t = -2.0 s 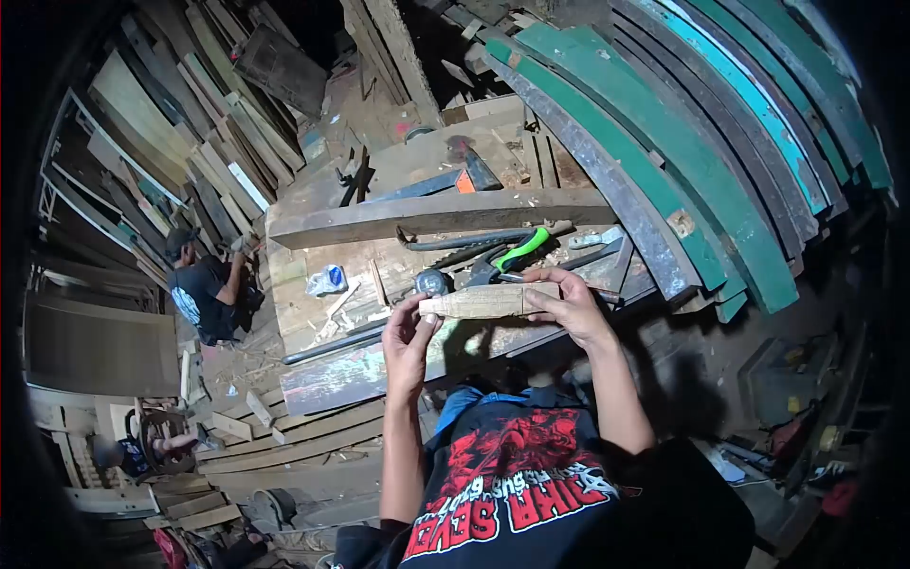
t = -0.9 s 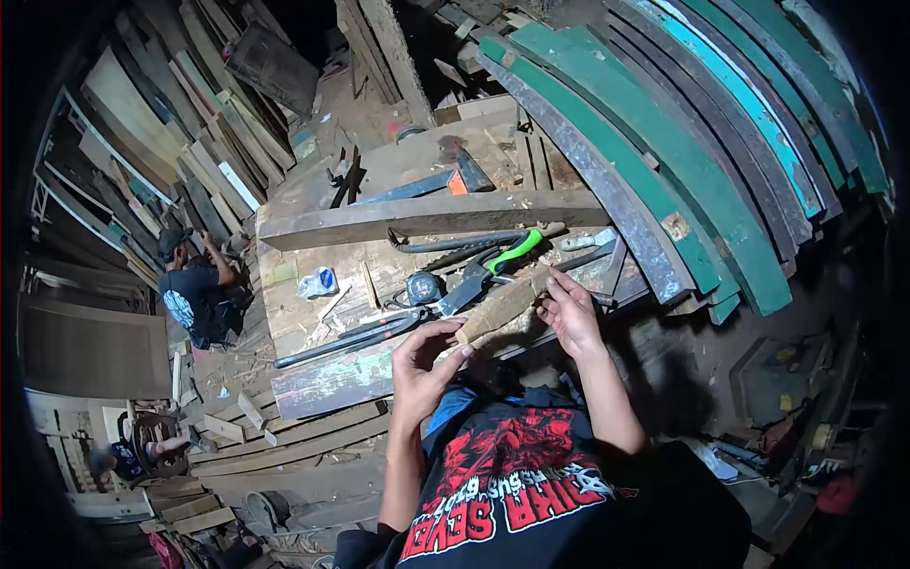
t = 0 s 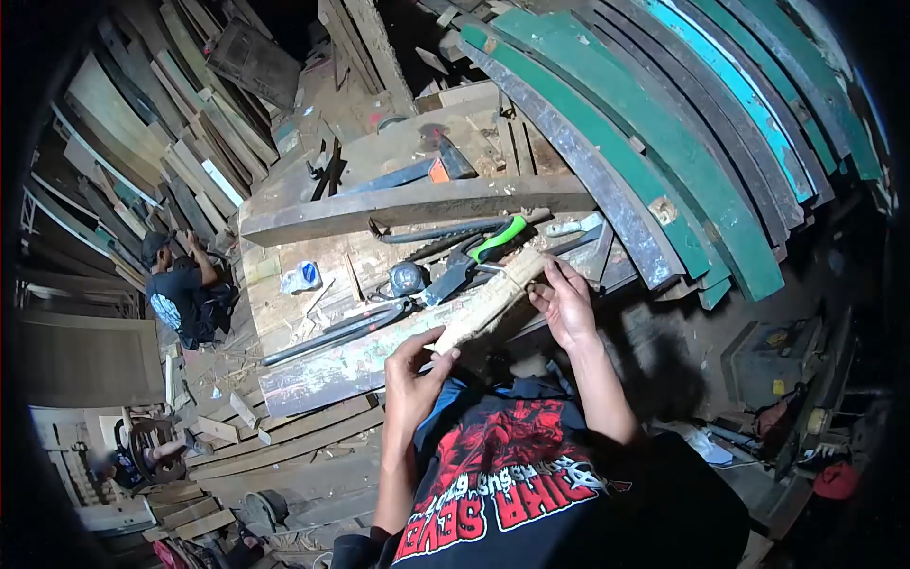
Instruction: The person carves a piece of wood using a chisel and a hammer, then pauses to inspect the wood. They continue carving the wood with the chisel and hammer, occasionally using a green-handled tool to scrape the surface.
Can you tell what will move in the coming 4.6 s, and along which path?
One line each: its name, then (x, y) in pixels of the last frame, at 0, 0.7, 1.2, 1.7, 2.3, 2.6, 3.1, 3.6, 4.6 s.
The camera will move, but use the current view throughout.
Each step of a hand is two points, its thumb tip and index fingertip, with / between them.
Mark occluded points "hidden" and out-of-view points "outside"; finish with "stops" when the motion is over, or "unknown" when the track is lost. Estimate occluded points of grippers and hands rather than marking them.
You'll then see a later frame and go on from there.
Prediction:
tapered wooden piece: (492, 300) (454, 323) (483, 348) (441, 352) (343, 349) (333, 358) (323, 370) (323, 375) (348, 361)
green-handled chisel: (476, 256) (476, 256) (476, 256) (476, 256) (481, 254) (479, 248) (437, 300) (396, 335) (408, 347)
left hand: (453, 354)/(444, 334) (368, 330)/(379, 322) (412, 341)/(418, 365) (437, 377)/(425, 350) (354, 344)/(346, 337) (316, 353)/(319, 349) (322, 383)/(323, 377) (320, 366)/(317, 375) (347, 357)/(347, 361)
right hand: (549, 265)/(542, 258) (512, 328)/(512, 312) (543, 295)/(499, 313) (478, 296)/(442, 335) (495, 227)/(527, 219) (480, 220)/(508, 195) (437, 267)/(442, 282) (367, 336)/(392, 327) (376, 333)/(405, 353)

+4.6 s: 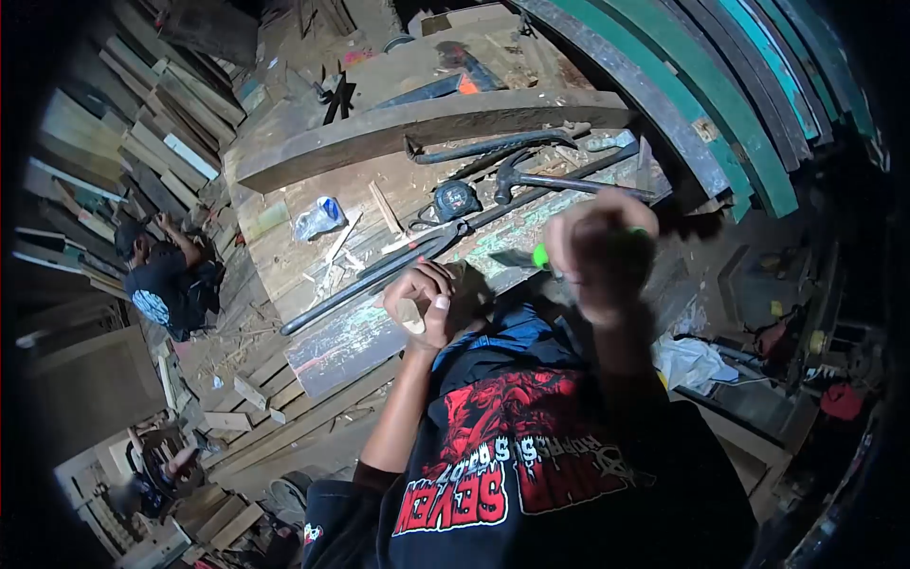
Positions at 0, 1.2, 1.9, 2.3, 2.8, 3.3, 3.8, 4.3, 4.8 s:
tapered wooden piece: (438, 297) (446, 323) (443, 326) stops
green-handled chisel: (557, 256) (488, 273) (531, 262) (519, 265) (479, 276) (486, 273) (509, 252) (524, 252) (534, 246)
left hand: (442, 291)/(432, 299) (477, 359)/(456, 357) (473, 363)/(454, 365) stops
right hand: (565, 232)/(585, 256) (485, 270)/(512, 274) (520, 289)/(553, 286) (505, 288)/(544, 290) (472, 287)/(503, 285) (471, 284)/(499, 282) (491, 265)/(507, 250) (570, 260)/(573, 261) (559, 290)/(590, 283)

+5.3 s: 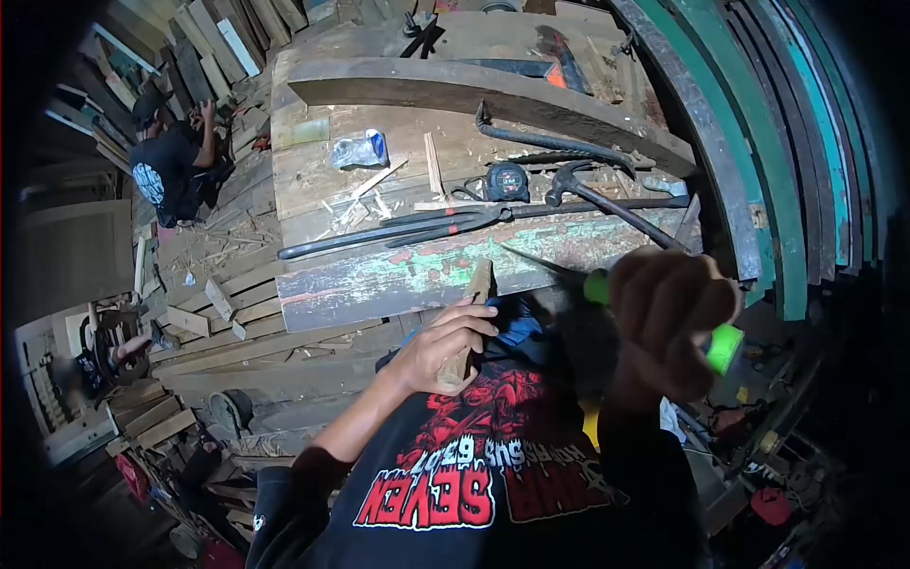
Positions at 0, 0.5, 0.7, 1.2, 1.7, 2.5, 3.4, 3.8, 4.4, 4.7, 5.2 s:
tapered wooden piece: (468, 319) (467, 317) (467, 316) (472, 322) (479, 324) (476, 322) (471, 320) (471, 320) (471, 319) (448, 266) (472, 281)
green-handled chisel: (611, 293) (544, 288) (556, 282) (582, 274) (589, 280) (588, 270) (525, 278) (529, 274) (595, 264) (587, 265) (577, 250)
left hand: (477, 367)/(475, 353) (475, 365)/(470, 352) (475, 364)/(470, 353) (478, 388)/(487, 359) (471, 387)/(495, 361) (478, 391)/(491, 360) (479, 388)/(478, 358) unknown
right hand: (670, 344)/(643, 334) (562, 303)/(587, 311) (579, 308)/(604, 314) (608, 295)/(623, 307) (626, 323)/(641, 307) (606, 277)/(627, 286) (530, 286)/(554, 295) (549, 277)/(553, 287) (618, 266)/(629, 275) (604, 238)/(622, 262) (562, 241)/(579, 261)

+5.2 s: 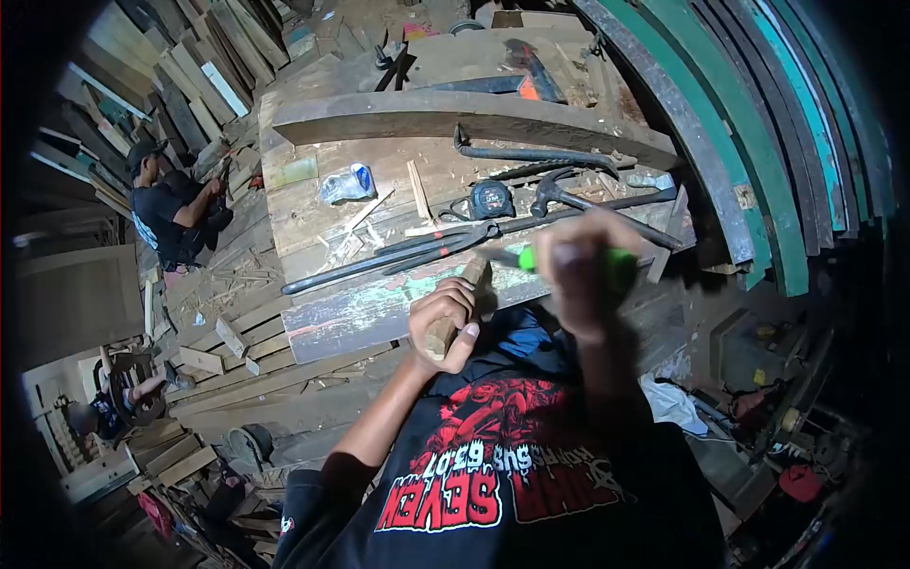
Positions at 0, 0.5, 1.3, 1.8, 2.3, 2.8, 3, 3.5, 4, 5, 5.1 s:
green-handled chisel: (547, 260) (516, 256) (518, 254) (539, 261) (583, 233) (562, 260) (532, 262) (554, 266) (522, 259) (556, 260) (566, 256)
left hand: (475, 323)/(459, 326) (482, 334)/(464, 330) (486, 345)/(470, 340) (489, 348)/(474, 341) (488, 352)/(474, 344) (485, 343)/(468, 337) (486, 342)/(469, 337) (465, 322)/(452, 322) (460, 318)/(447, 319) (460, 305)/(442, 303) (469, 311)/(450, 311)
right hand: (532, 254)/(552, 270) (519, 233)/(542, 249) (513, 237)/(542, 252) (537, 242)/(571, 259) (610, 222)/(628, 240) (565, 245)/(584, 266) (538, 240)/(564, 260) (558, 250)/(578, 269) (533, 239)/(556, 257) (576, 254)/(597, 263) (574, 273)/(597, 265)

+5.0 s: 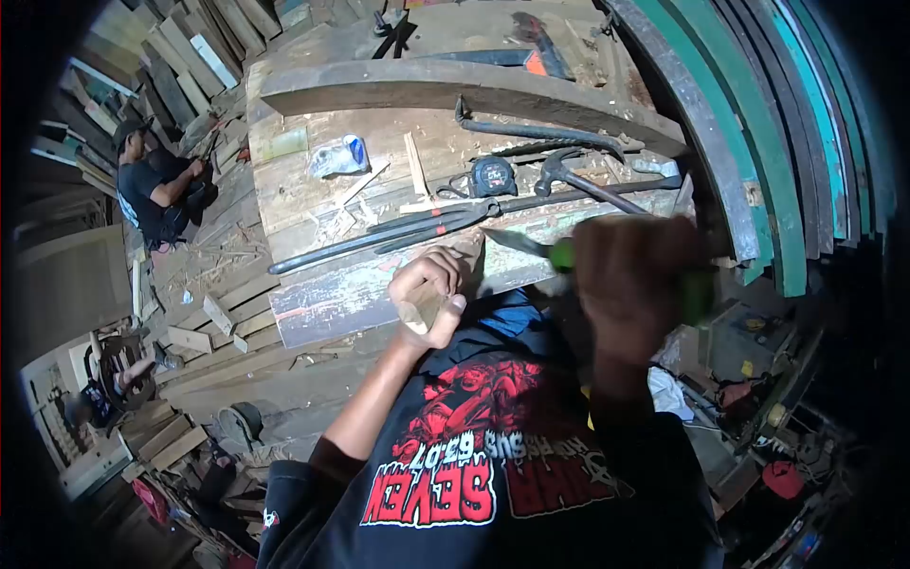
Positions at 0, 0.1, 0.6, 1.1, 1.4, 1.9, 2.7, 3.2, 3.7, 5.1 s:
tapered wooden piece: (444, 282) (449, 285) (454, 288) (450, 296) (446, 292) (457, 296) (459, 293) (463, 296) (463, 295) (471, 305)
green-handled chisel: (583, 260) (596, 259) (593, 256) (536, 262) (593, 273) (556, 278) (606, 275) (637, 250) (631, 232) (548, 234)
left hand: (462, 294)/(442, 291) (471, 300)/(451, 299) (477, 311)/(457, 308) (467, 307)/(448, 305) (464, 306)/(445, 302) (481, 319)/(461, 313) (485, 314)/(465, 308) (489, 323)/(473, 317) (489, 322)/(473, 315) (495, 336)/(482, 326)
right hand: (606, 255)/(627, 266) (605, 278)/(629, 270) (598, 263)/(624, 262) (550, 257)/(581, 266) (634, 292)/(655, 298) (548, 274)/(578, 291) (672, 294)/(671, 301) (732, 314)/(723, 279) (685, 234)/(688, 248) (579, 209)/(593, 229)

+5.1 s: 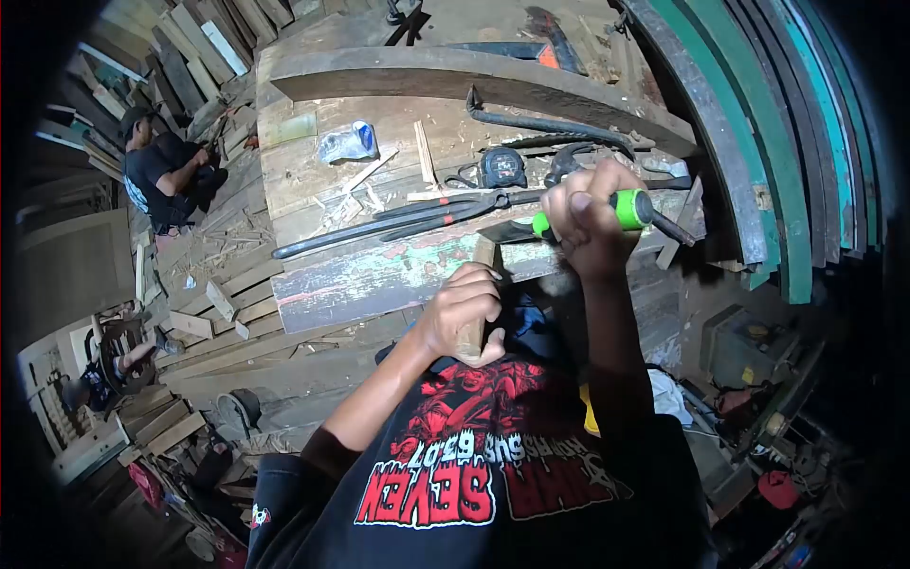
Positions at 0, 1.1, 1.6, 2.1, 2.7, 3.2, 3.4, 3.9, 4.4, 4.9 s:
green-handled chisel: (559, 222) (601, 224) (565, 225) (546, 234) (579, 228) (592, 229) (541, 226) (575, 244) (588, 224) (566, 222)
right hand: (591, 197)/(604, 219) (644, 217)/(646, 230) (573, 212)/(592, 221) (566, 212)/(590, 233) (585, 216)/(621, 233) (585, 226)/(608, 237) (537, 216)/(568, 226) (563, 235)/(605, 248) (619, 231)/(646, 239) (596, 222)/(614, 235)

